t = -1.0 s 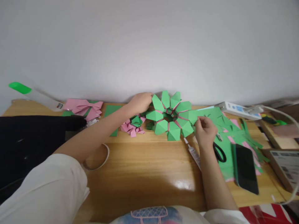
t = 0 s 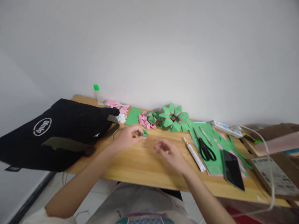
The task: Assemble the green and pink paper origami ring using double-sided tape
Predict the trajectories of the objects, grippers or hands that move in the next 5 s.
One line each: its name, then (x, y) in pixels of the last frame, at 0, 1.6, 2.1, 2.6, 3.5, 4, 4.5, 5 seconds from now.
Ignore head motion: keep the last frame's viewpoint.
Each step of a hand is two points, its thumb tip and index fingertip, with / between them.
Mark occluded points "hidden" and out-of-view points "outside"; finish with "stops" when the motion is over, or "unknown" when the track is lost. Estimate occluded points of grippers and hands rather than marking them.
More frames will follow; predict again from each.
green and pink origami ring: (173, 118) (187, 105) (162, 148) (164, 131) (168, 137) (168, 128) stops
small folded green paper piece: (145, 133) (138, 128) stops
folded pink paper piece: hidden hidden hidden hidden (145, 122) (145, 122) (145, 121) (166, 143)
left hand: (147, 136)/(144, 136) (179, 95)/(177, 102) (153, 141)/(153, 141) (156, 124)/(153, 124) (158, 125)/(156, 129) (127, 138)/(126, 140) (146, 129)/(148, 129) (165, 141)/(163, 145)
right hand: (154, 147)/(151, 142) (211, 102)/(195, 108) (184, 143)/(175, 139) unknown

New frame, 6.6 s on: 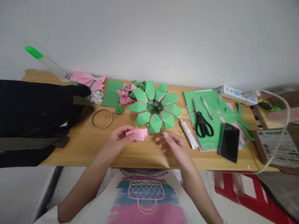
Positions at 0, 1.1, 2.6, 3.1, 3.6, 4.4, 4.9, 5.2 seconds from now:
folded pink paper piece: (138, 134) (136, 134) (143, 121) (142, 123) (139, 124) (141, 124) (145, 128) (143, 127)
left hand: (139, 135)/(136, 134) (137, 135)/(136, 133) (145, 120)/(142, 120) (142, 120)/(140, 122) (141, 122)/(139, 121) (142, 123)/(140, 123) (145, 126)/(143, 125) (144, 126)/(142, 124)
right hand: (163, 132)/(159, 137) (153, 127)/(151, 132) (178, 124)/(173, 133) unknown

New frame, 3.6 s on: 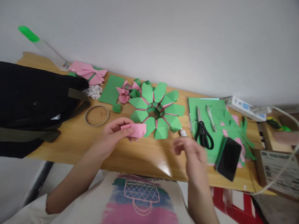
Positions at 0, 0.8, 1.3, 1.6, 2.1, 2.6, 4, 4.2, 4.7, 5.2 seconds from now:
folded pink paper piece: (135, 130) (137, 131) (140, 135) (138, 134) (141, 136) (142, 141) (130, 139) (128, 135) (126, 120) (132, 119)
left hand: (136, 128)/(135, 127) (138, 129)/(136, 129) (140, 134)/(139, 132) (139, 134)/(137, 131) (140, 134)/(144, 131) (140, 137)/(144, 136) (133, 145)/(131, 134) (130, 140)/(127, 129) (130, 127)/(124, 116) (134, 124)/(133, 110)

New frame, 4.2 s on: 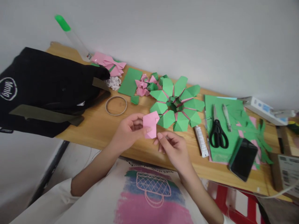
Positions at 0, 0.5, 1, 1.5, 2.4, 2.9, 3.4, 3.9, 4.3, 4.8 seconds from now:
folded pink paper piece: (150, 124) (149, 111) (154, 110) (158, 112) (159, 113) (161, 115) (161, 116) (154, 113) (156, 113) (158, 116)
left hand: (154, 129)/(149, 119) (153, 117)/(146, 107) (157, 114)/(154, 101) (160, 115)/(159, 102) (162, 116)/(160, 104) (164, 119)/(162, 106) (163, 120)/(161, 107) (157, 117)/(153, 105) (158, 116)/(157, 104) (160, 117)/(161, 106)
right hand: (156, 134)/(155, 143) (161, 129)/(156, 133) (164, 125)/(156, 130) (164, 126)/(156, 131) (172, 127)/(160, 131) (171, 127)/(160, 133) (169, 127)/(160, 133) (168, 127)/(160, 132) (169, 127)/(162, 132) (169, 127)/(164, 134)

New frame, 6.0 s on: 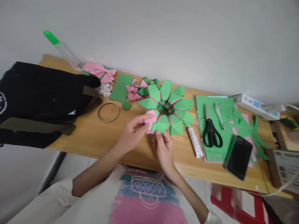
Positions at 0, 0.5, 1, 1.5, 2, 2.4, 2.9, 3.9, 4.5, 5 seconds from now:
folded pink paper piece: (150, 121) (150, 121) (153, 124) (155, 130) (156, 128) (157, 130) (156, 129) (146, 118) (132, 125) (135, 130)
left hand: (151, 124)/(153, 118) (147, 128)/(152, 119) (145, 131)/(152, 116) (149, 130)/(158, 117) (150, 123)/(155, 115) (150, 127)/(155, 123) (154, 129)/(157, 116) (140, 117)/(144, 114) (127, 126)/(128, 122) (132, 133)/(131, 124)
right hand: (157, 130)/(156, 140) (155, 130)/(154, 139) (160, 130)/(161, 139) (160, 134)/(163, 141) stops

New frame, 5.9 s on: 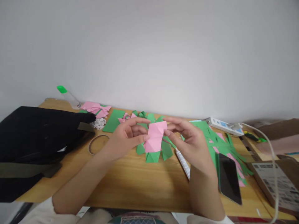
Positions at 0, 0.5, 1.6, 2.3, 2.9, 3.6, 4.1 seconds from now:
left hand: (152, 136)/(151, 123) (157, 140)/(153, 128) (156, 139)/(149, 133) (158, 144)/(150, 138) (156, 139)/(150, 137) (144, 136)/(155, 141) (147, 141)/(153, 144)
right hand: (165, 130)/(162, 120) (166, 128)/(167, 115) (161, 135)/(161, 122) (161, 132)/(160, 122) (167, 130)/(164, 124) (173, 138)/(167, 140) (176, 134)/(172, 127)

